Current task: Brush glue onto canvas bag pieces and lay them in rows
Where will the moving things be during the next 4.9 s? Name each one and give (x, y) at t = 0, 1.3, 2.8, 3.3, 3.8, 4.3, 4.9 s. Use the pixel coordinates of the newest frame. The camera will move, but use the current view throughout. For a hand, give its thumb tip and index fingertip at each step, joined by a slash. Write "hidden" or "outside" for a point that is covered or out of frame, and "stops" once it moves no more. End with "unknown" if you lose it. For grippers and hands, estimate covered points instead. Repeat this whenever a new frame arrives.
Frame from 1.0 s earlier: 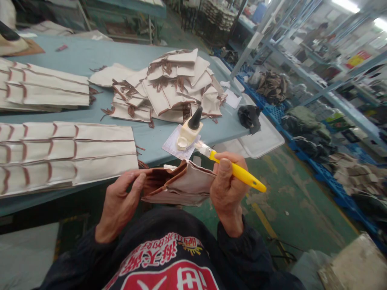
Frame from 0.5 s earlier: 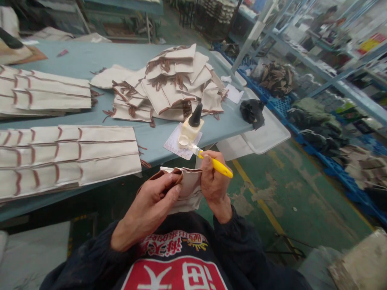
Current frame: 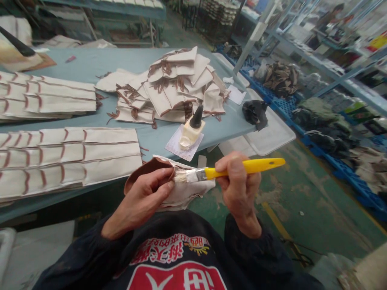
yellow-handled glue brush: (229, 169) hidden (236, 201) (219, 256) hidden hidden (249, 176)
cream canvas bag piece with brown trim: (174, 183) (180, 208) (182, 219) (172, 208) (178, 215) (185, 196) (200, 198)
left hand: (178, 185)/(184, 181) (177, 203)/(181, 204) (167, 218)/(169, 231) (167, 224)/(169, 237) (170, 218)/(169, 237) (182, 204)/(181, 214) (199, 196)/(193, 205)

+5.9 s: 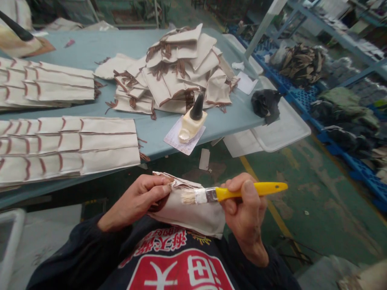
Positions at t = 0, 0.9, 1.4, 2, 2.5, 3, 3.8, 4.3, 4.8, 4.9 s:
yellow-handled glue brush: (233, 193) (227, 227) (221, 200) (205, 188) (193, 191) (193, 191) (192, 194) (195, 203) (197, 208) (197, 208)
cream canvas bag piece with brown trim: (186, 206) (170, 182) (165, 182) (160, 172) (171, 194) (176, 195) (175, 200) (174, 199) (176, 205) (176, 205)
left hand: (176, 190)/(168, 203) (172, 184)/(162, 206) (163, 188)/(159, 206) (155, 197)/(161, 208) (149, 194)/(154, 202) (156, 202)/(162, 216) (148, 203)/(153, 220) (146, 223)/(151, 229) (149, 223)/(148, 236) (153, 221)/(151, 231)
right hand: (244, 180)/(229, 191) (218, 222)/(203, 216) (215, 200)/(203, 197) (194, 194)/(188, 191) (184, 196)/(177, 195) (183, 198)/(181, 196) (181, 200)/(178, 197) (184, 214)/(179, 208) (189, 214)/(183, 212) (189, 215)/(183, 211)

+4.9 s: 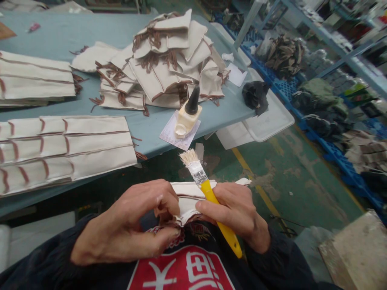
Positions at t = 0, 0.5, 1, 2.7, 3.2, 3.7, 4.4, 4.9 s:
yellow-handled glue brush: (212, 201) (210, 204) (210, 207) (215, 205) (219, 223) (226, 250) (245, 203) (225, 205)
cream canvas bag piece with brown trim: (190, 201) (191, 205) (191, 210) (189, 207) (171, 191) (177, 191) (181, 199) (192, 222)
left hand: (169, 220)/(171, 229) (167, 218)/(172, 232) (167, 219)/(169, 237) (185, 225)/(194, 238) (168, 214)/(166, 239) (166, 207)/(163, 232) (170, 192)/(173, 199) (187, 217)/(178, 214)
right hand: (205, 209)/(198, 206) (205, 211)/(197, 209) (202, 215)/(195, 211) (203, 233)/(203, 217) unknown

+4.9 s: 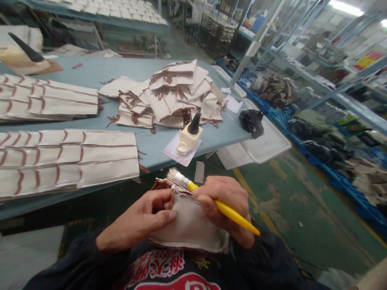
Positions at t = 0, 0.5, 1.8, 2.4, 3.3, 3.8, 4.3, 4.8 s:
yellow-handled glue brush: (213, 201) hidden (245, 175) (241, 175) (266, 212) (239, 203) (218, 178) (227, 172)
cream canvas bag piece with brown trim: (186, 219) (190, 221) (213, 203) (217, 205) (202, 193) (198, 189) (195, 183) (187, 187)
left hand: (182, 215)/(175, 217) (187, 218)/(181, 220) (184, 184)/(179, 207) (224, 221)/(219, 232) (203, 208)/(208, 216) (197, 198)/(202, 208) (189, 194)/(197, 200) (181, 189)/(188, 189)

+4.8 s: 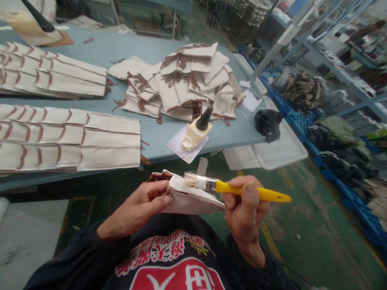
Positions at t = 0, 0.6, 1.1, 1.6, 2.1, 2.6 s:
yellow-handled glue brush: (236, 188) (220, 220) (236, 224) (250, 234) (253, 251) (273, 260)
cream canvas bag piece with brown trim: (184, 196) (177, 200) (183, 206) (190, 215) (202, 230) (213, 224)
left hand: (177, 198)/(186, 197) (171, 200)/(176, 198) (177, 208)/(186, 202) (186, 219)/(195, 209) (197, 232)/(200, 219) (206, 228)/(208, 215)
right hand: (247, 182)/(229, 189) (208, 228)/(199, 215) (221, 215)/(209, 214) (237, 222)/(223, 222) (249, 260)/(229, 248) (260, 253)/(240, 247)

